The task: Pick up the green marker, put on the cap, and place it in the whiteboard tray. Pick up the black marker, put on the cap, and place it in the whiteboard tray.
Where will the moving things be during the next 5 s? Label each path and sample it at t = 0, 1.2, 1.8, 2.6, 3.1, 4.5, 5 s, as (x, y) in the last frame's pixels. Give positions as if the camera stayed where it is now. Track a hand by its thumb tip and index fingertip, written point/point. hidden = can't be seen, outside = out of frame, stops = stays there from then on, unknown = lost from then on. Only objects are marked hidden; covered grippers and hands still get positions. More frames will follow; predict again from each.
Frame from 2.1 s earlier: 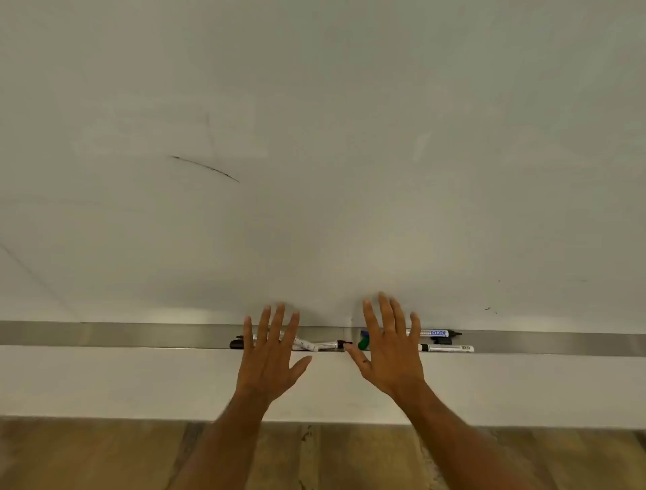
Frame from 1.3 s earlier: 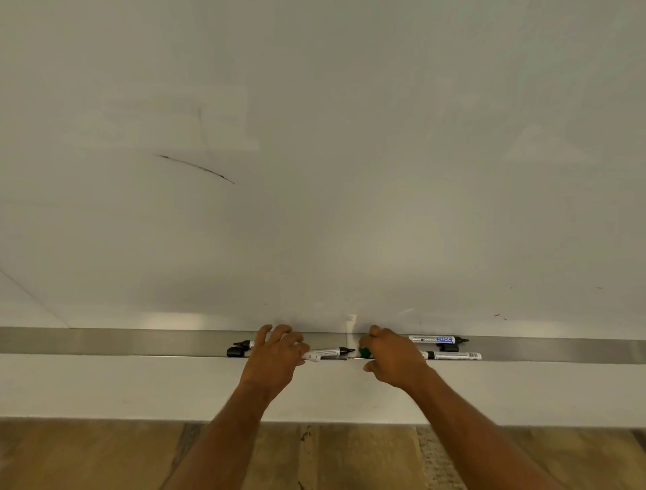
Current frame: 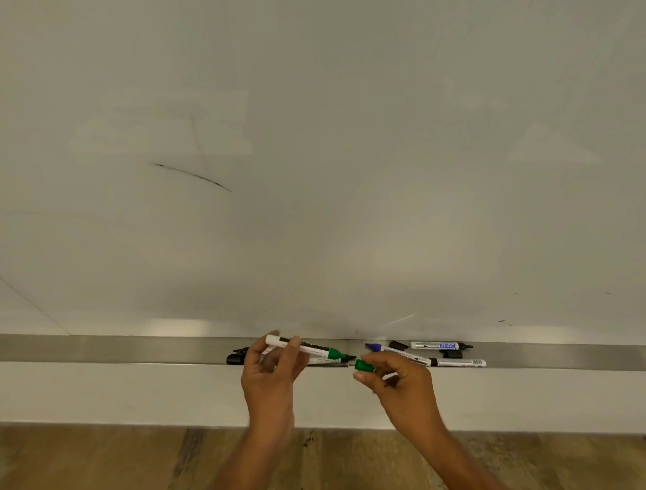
white marker with green tip: (308, 349) (325, 384) (334, 379) (329, 345) (319, 341) (331, 351) (331, 351)
green marker cap: (364, 366) (363, 389) (370, 375) (314, 343) (311, 342) hidden (309, 349)
white marker with black tip: (246, 351) (246, 351) (246, 351) (246, 351) (246, 351) (266, 331) (303, 334)
black marker cap: (235, 359) (235, 359) (235, 359) (236, 358) (235, 355) (233, 332) (268, 332)
left hand: (294, 342)/(279, 332) (311, 376)/(297, 359) (323, 379)/(313, 365) (253, 352)/(232, 343) (246, 354)/(233, 339) (233, 334)/(226, 326) (266, 335)/(260, 325)
right hand: (357, 374)/(361, 359) (354, 394)/(352, 376) (342, 382)/(345, 369) (342, 354)/(331, 337) (327, 358)/(323, 343) (287, 342)/(277, 332) (313, 340)/(306, 327)

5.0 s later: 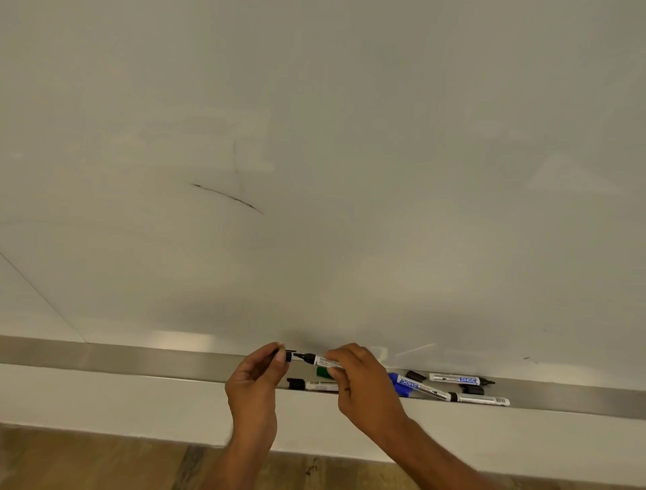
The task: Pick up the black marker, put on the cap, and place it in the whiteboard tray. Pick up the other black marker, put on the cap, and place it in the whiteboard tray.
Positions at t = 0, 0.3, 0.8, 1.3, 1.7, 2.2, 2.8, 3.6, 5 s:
white marker with black tip: (326, 363) (335, 370) (363, 395) (365, 398) (359, 377) (356, 370) (347, 370) (360, 383) (360, 383)
black marker cap: (285, 355) (310, 363) (331, 380) (333, 386) (330, 367) (334, 367) (328, 366) (329, 377) (329, 377)
white marker with black tip: (323, 387) (323, 387) (323, 387) (323, 387) (323, 387) (323, 387) (323, 387) (318, 388) (376, 377)
black marker cap: (296, 384) (296, 384) (296, 384) (296, 384) (296, 384) (294, 384) (294, 385) (277, 371) (322, 371)
left hand: (283, 358)/(277, 346) (303, 363)/(298, 351) (323, 378)/(321, 365) (324, 384)/(321, 371) (305, 366)/(302, 362) (297, 390)/(297, 367) (299, 388)/(302, 375) (288, 377)/(283, 370) (315, 372)/(316, 366)
right hand: (330, 366)/(324, 352) (334, 372)/(328, 354) (348, 393)/(348, 382) (346, 394)/(346, 388) (357, 375)/(351, 360) (362, 380)/(358, 367) (360, 380)/(353, 367) (322, 397)/(323, 376) (379, 374)/(382, 369)

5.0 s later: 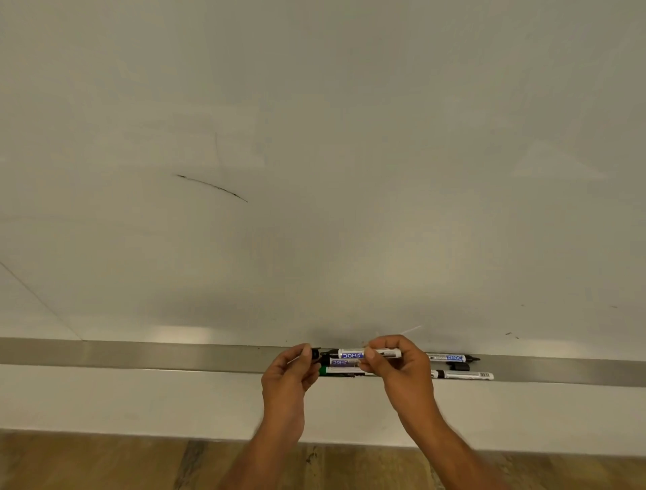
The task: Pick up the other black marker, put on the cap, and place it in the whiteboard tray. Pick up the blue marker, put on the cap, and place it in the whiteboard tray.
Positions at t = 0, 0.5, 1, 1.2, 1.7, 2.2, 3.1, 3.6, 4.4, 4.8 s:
white marker with black tip: (363, 354) (360, 359) (360, 366) (360, 365) (350, 347) (344, 349) (347, 354) stops
black marker cap: (314, 354) (323, 355) (330, 358) (330, 359) (320, 351) (313, 349) (314, 355) stops
white marker with blue tip: hidden hidden hidden hidden hidden (406, 365) (421, 358) (451, 379) (452, 387) (456, 391)
left hand: (307, 355)/(308, 350) (315, 354)/(316, 348) (327, 353)/(326, 352) (328, 356)/(326, 351) (322, 357)/(321, 351) (309, 352)/(312, 344) (378, 365)/(379, 354) (393, 381)/(392, 362) (396, 376)/(398, 363) (396, 370)/(403, 359)
right hand: (368, 353)/(369, 347) (360, 358)/(364, 350) (352, 370)/(346, 358) (349, 369)/(342, 353) (363, 360)/(363, 340) (422, 369)/(416, 355) (440, 373)/(439, 369) (463, 399)/(464, 387) (465, 406)/(464, 397) (470, 411)/(467, 398)

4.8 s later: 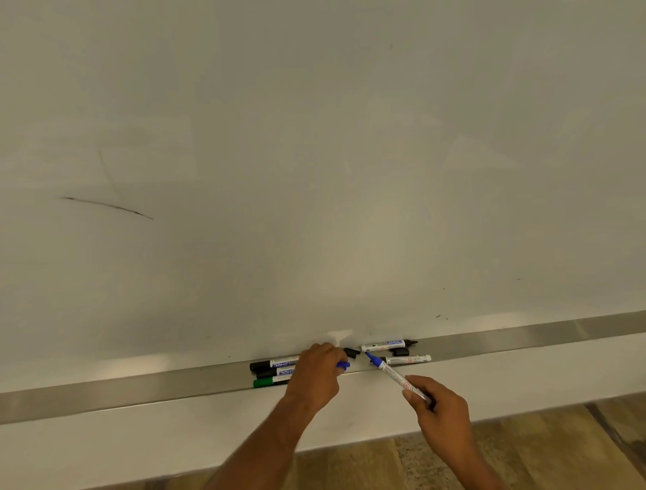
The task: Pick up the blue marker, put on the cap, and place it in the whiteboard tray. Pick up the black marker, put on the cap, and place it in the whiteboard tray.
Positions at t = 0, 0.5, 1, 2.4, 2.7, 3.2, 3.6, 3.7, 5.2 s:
white marker with blue tip: (399, 378) (385, 386) (378, 394) (370, 402) (369, 404) (364, 387) (353, 363) (353, 365) (372, 364)
blue marker cap: (343, 365) (328, 367) (325, 380) (332, 401) (333, 404) (330, 386) (324, 365) (324, 364) hidden
white marker with black tip: (405, 360) (405, 360) (405, 360) (405, 360) (405, 360) (405, 360) (399, 360) (397, 360) (433, 348)
left hand: (340, 367)/(346, 355) (330, 371)/(338, 358) (328, 382)/(335, 371) (333, 402)/(346, 393) (335, 404)/(346, 392) (329, 384)/(337, 373) (318, 364)/(327, 356) (317, 364)/(326, 357) (344, 353)/(351, 349)
right hand: (408, 394)/(405, 383) (399, 401)/(392, 383) (392, 405)/(384, 386) (377, 408)/(364, 392) (374, 411)/(363, 395) (367, 394)/(361, 375) (398, 370)/(392, 353) (394, 370)/(389, 354) (419, 349)/(421, 346)

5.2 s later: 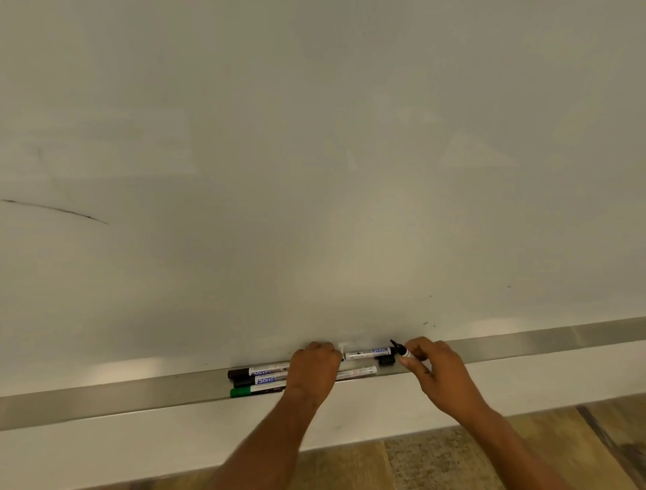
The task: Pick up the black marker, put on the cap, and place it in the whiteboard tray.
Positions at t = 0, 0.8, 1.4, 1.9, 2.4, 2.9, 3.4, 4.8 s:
white marker with black tip: (416, 360) (404, 371) (371, 385) (364, 393) (358, 394) (352, 388) (350, 390) (342, 365)
black marker cap: hidden (340, 354) (324, 373) (323, 388) (326, 393) (319, 387) (317, 391) (315, 365)
left hand: (326, 362)/(334, 357) (344, 355)/(340, 353) (328, 378)/(329, 364) (326, 393)/(329, 377) (322, 397)/(328, 384) (314, 391)/(321, 382) (312, 395)/(318, 383) (310, 365)/(313, 362)
right hand: (402, 360)/(405, 357) (395, 372)/(392, 366) (364, 392)/(357, 372) (356, 401)/(349, 380) (350, 402)/(341, 390) (343, 396)/(334, 386) (339, 397)/(332, 389) (391, 362)/(381, 351)

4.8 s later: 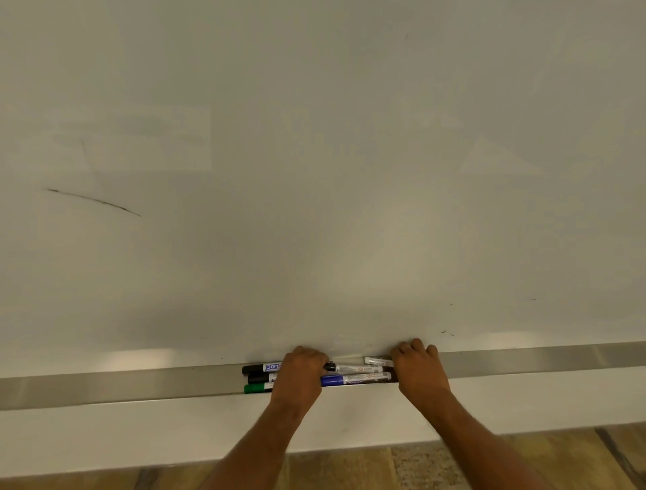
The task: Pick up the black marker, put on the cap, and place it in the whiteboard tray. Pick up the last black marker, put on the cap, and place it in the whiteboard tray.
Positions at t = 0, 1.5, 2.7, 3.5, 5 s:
white marker with black tip: (385, 363) (351, 379) (339, 399) (345, 402) (357, 362)
black marker cap: hidden (418, 374) (373, 385) (369, 372) (339, 360)
left hand: (324, 366)/(327, 363) (339, 403)/(336, 386) (330, 419)/(328, 397) (349, 418)/(344, 388) (306, 398)/(287, 361)
right hand: (407, 369)/(396, 357) (405, 368)/(419, 377) (377, 388)/(381, 374) (343, 392)/(372, 356) (362, 371)/(355, 366)

